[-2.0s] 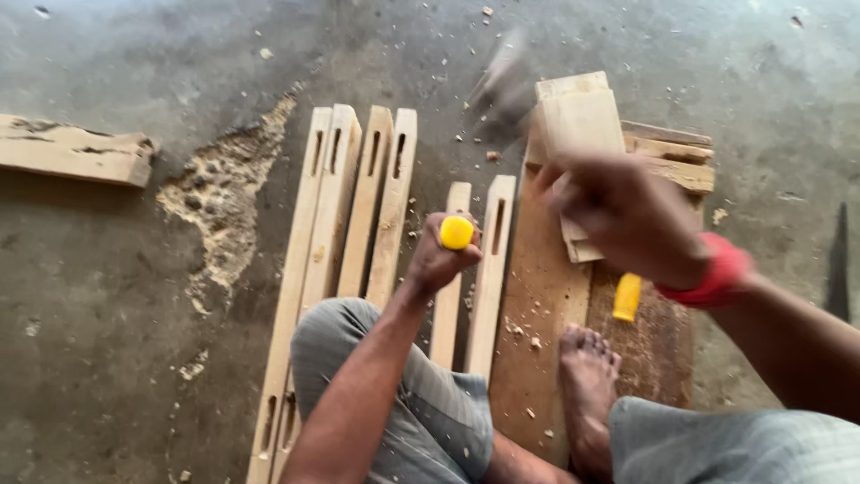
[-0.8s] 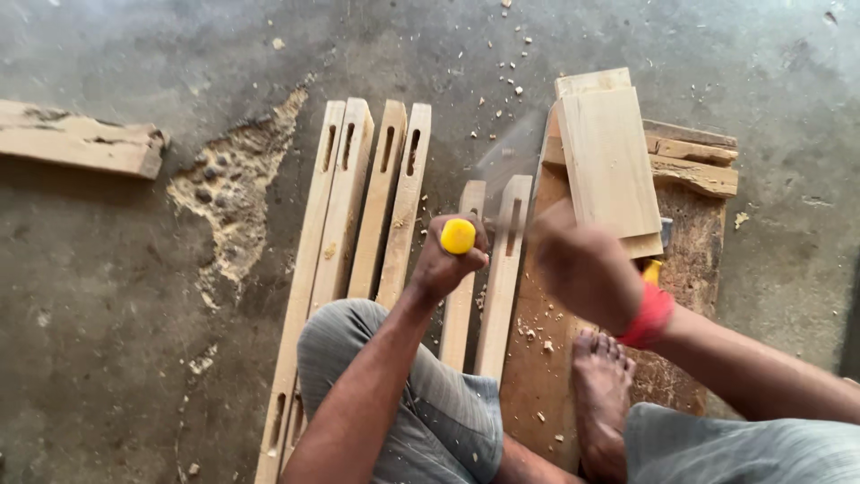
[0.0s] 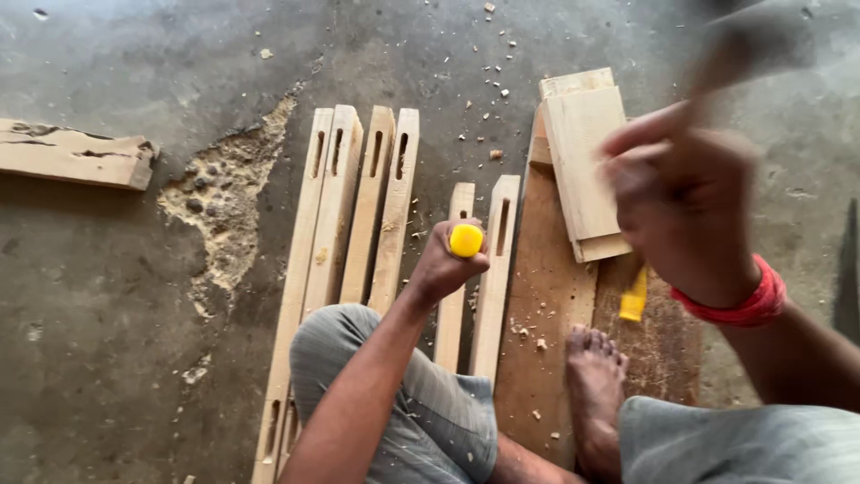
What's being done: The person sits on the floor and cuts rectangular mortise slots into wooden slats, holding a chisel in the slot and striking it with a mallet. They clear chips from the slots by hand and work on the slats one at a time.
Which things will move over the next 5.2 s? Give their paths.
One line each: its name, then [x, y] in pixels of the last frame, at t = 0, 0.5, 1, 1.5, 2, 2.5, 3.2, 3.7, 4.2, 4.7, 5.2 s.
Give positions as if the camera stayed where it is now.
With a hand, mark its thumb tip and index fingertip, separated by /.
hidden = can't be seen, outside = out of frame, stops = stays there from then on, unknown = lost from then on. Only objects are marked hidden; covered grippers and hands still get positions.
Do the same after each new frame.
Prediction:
wooden-handled hammer: [699, 101] [562, 243] [580, 331] [576, 365] [579, 367] [709, 224] [546, 259] [567, 324] stops
narrow yellow-handled chisel: [465, 242] [476, 244] [481, 284] [357, 183] [444, 233] [489, 252] [466, 209] [481, 297] [432, 189] [472, 182] [464, 173]
left hand: [486, 260]/[478, 257] [502, 264]/[490, 258] [498, 277]/[492, 273] [424, 179]/[409, 180] [479, 242]/[464, 247] [508, 270]/[494, 264] [495, 233]/[490, 232] [481, 311]/[480, 298] [462, 195]/[460, 179] [493, 190]/[491, 191] [486, 164]/[483, 175]
right hand: [614, 189]/[604, 188] [559, 253]/[574, 264] [579, 351]/[576, 344] [579, 385]/[577, 368] [581, 388]/[578, 371] [660, 274]/[649, 278] [549, 283]/[556, 276] [566, 340]/[576, 331] stops

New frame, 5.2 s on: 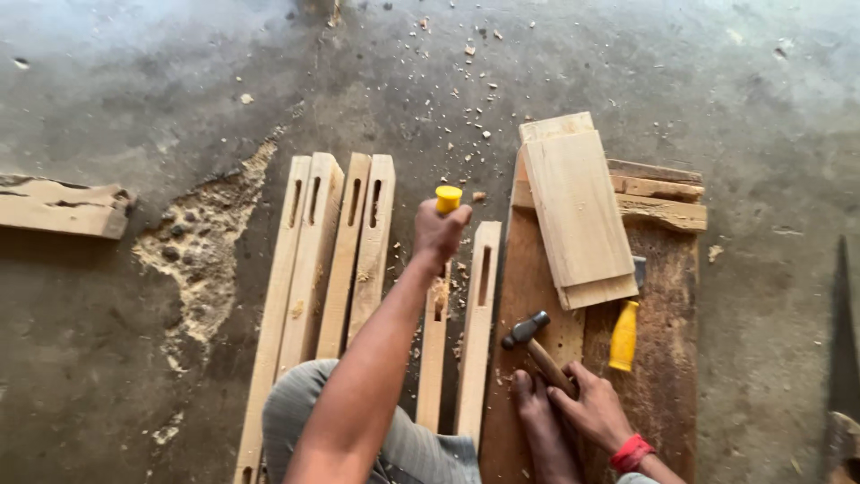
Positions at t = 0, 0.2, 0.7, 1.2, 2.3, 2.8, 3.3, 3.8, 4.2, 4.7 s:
wooden-handled hammer: [555, 374] [555, 373] [555, 376] [558, 378] [579, 95] [579, 80] [507, 195] [529, 163] [575, 98] [567, 148]
narrow yellow-handled chisel: [447, 215] [449, 212] [458, 211] [439, 209] [451, 212] [451, 231] [452, 212] [448, 212] [436, 269] [460, 213]
left hand: [469, 206]/[466, 216] [469, 193]/[454, 201] [479, 198]/[453, 171] [462, 188]/[453, 190] [467, 201]/[460, 206] [475, 221]/[466, 221] [464, 210]/[459, 212] [469, 210]/[462, 216] [465, 247]/[458, 257] [476, 211]/[472, 218]
right hand: [552, 389]/[564, 374] [553, 389]/[564, 375] [551, 392]/[563, 380] [555, 392]/[564, 380] [560, 142]/[560, 148] [557, 105]/[559, 110] [515, 183]/[508, 187] [513, 148]/[517, 156] [553, 114]/[554, 110] [555, 171]/[553, 166]

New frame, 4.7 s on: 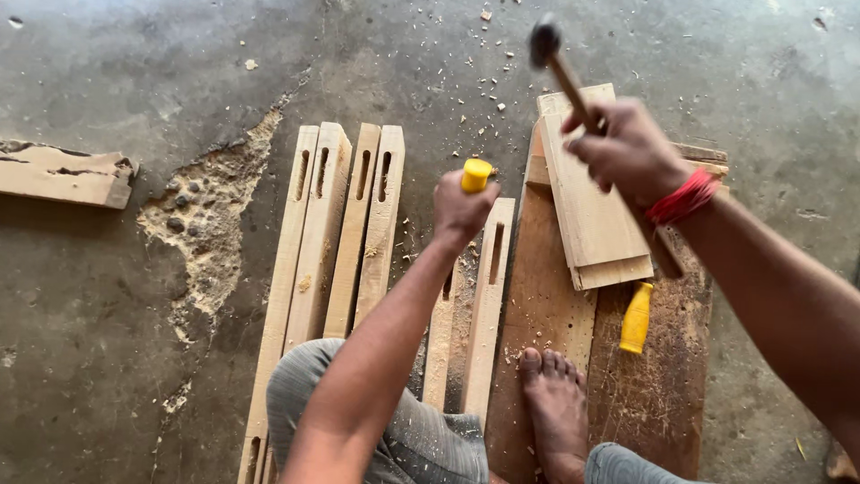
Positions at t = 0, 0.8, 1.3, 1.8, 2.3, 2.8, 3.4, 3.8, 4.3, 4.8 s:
wooden-handled hammer: [589, 121] [612, 66] [611, 62] [506, 191] [588, 298] [590, 340] [526, 347] [845, 348] [561, 343] [553, 354]
narrow yellow-handled chisel: [472, 188] [460, 190] [457, 192] [455, 197] [482, 398] [423, 295] [453, 302] [458, 288] [452, 249] [448, 372]
left hand: [489, 186]/[484, 194] [477, 194]/[473, 202] [477, 199]/[472, 204] [481, 202]/[473, 207] [493, 328]/[481, 325] [458, 287]/[450, 290] [482, 300]/[468, 294] [481, 292]/[471, 288] [482, 262]/[484, 259] [465, 360]/[465, 361]
right hand: [575, 145]/[573, 140] [575, 59]/[573, 77] [560, 90]/[554, 86] [533, 148]/[531, 150] [574, 316]/[572, 312] [572, 345]/[571, 334] [553, 296]/[551, 296] [692, 265]/[708, 248] [554, 356]/[558, 356] [543, 365]/[549, 363]

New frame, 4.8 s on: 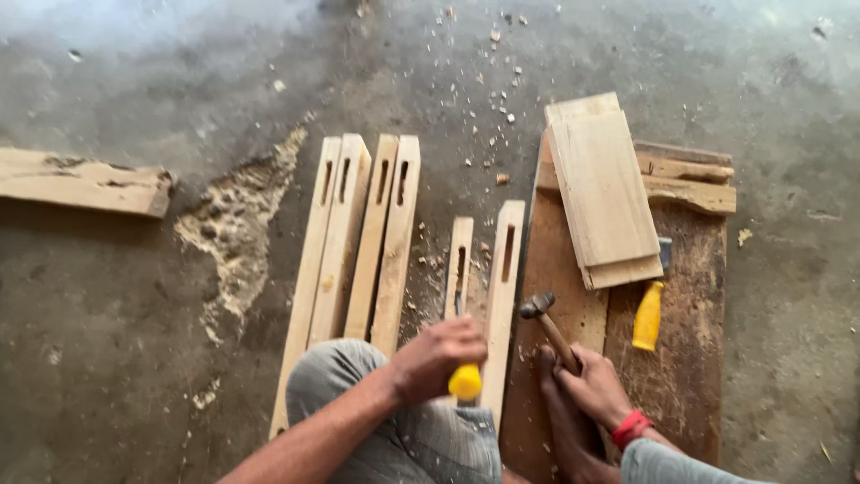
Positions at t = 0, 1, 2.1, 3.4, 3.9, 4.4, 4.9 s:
wooden-handled hammer: [566, 352] [598, 369] stops
narrow yellow-handled chisel: [464, 360] [432, 286] [429, 260] stops
wide yellow-handled chisel: [652, 300] [652, 297] [423, 253] [470, 270] [463, 283] [460, 278] [458, 272]
left hand: [480, 356]/[479, 356] [452, 240]/[414, 249] [456, 250]/[446, 236] [499, 284]/[488, 284] [503, 272]/[497, 227] [498, 267]/[482, 217] [503, 267]/[471, 206]
right hand: [557, 368]/[563, 366] [631, 314]/[658, 302] [588, 336]/[582, 317] [510, 254]/[507, 243] [396, 249]/[409, 210] [402, 252]/[423, 240] [423, 246]/[432, 219]

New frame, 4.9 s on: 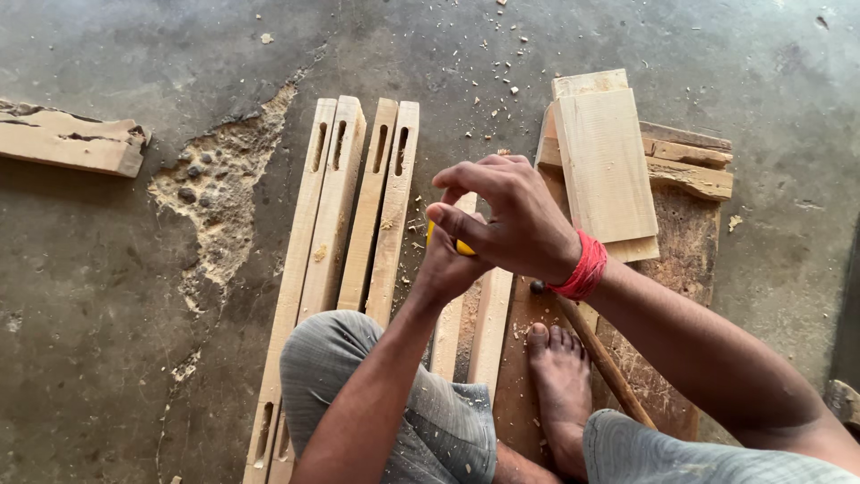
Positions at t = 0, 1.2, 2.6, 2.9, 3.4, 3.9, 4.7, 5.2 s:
wide yellow-handled chisel: [464, 246] hidden hidden [487, 209] [459, 214] [522, 184] stops
left hand: [506, 243]/[475, 179] [455, 225]/[480, 193] [506, 259]/[500, 214] [515, 215]/[507, 213] [506, 233]/[479, 209] [549, 209]/[526, 206] [534, 204]/[518, 201] [538, 209]/[522, 207]
right hand: [433, 215]/[441, 188] [378, 270]/[399, 218] [410, 249]/[422, 184] [514, 208]/[509, 179] [556, 308]/[557, 297] [556, 313]/[556, 303] [550, 317]/[552, 306] [549, 320]/[551, 308]

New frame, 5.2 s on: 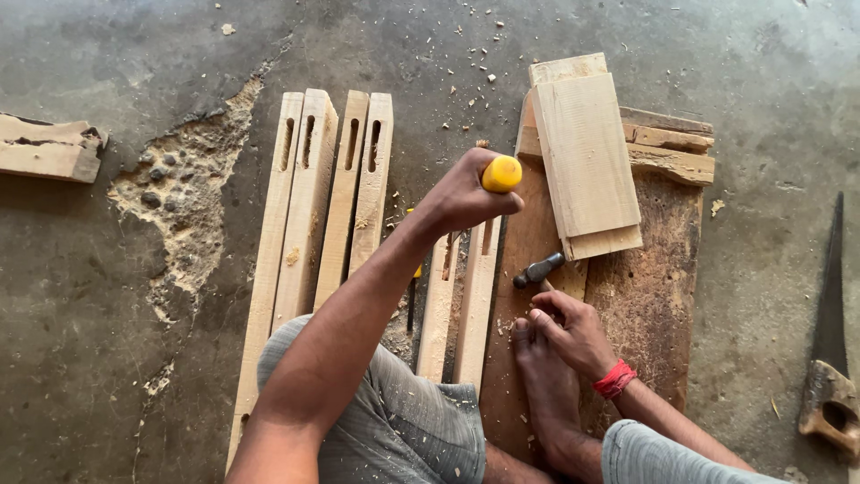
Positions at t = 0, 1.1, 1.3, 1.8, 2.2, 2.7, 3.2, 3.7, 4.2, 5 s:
wide yellow-handled chisel: [499, 179] [490, 199] [492, 203] [481, 204] [466, 206] [459, 219] [434, 170] [468, 194] [474, 189] [485, 180]
left hand: [517, 202]/[500, 200] [502, 222]/[490, 216] [503, 225]/[492, 219] [491, 230]/[485, 223] [482, 229]/[484, 214] [480, 228]/[483, 201] [465, 197]/[456, 193] [483, 217]/[473, 215] [491, 223]/[491, 186] [500, 203]/[486, 202]
right hand: [534, 313]/[537, 301] [533, 312]/[536, 299] [532, 311]/[536, 298] [534, 288]/[531, 280] [450, 128]/[453, 69] [363, 184]/[390, 98] [504, 122]/[488, 111] [487, 142]/[481, 130] [376, 151]/[389, 102] [495, 141]/[489, 120]

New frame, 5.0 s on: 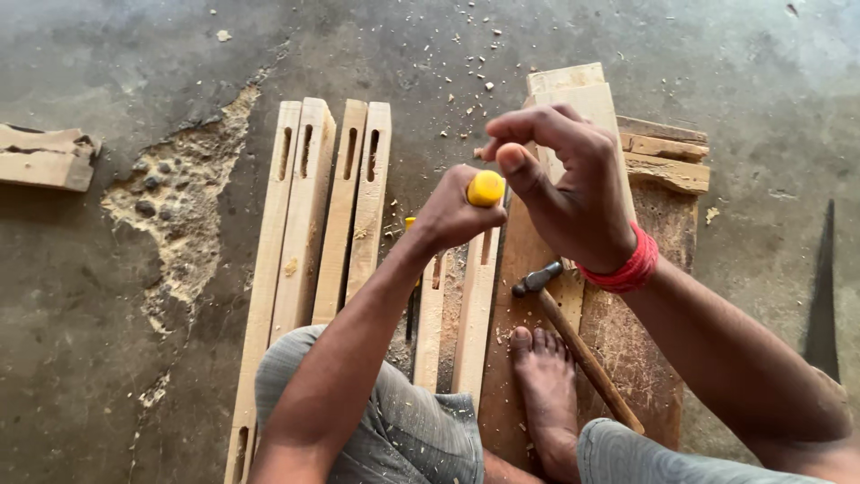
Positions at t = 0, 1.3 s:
left hand: [499, 214]/[485, 212] [466, 197]/[489, 197]
right hand: [498, 160]/[491, 136] [366, 231]/[396, 187]

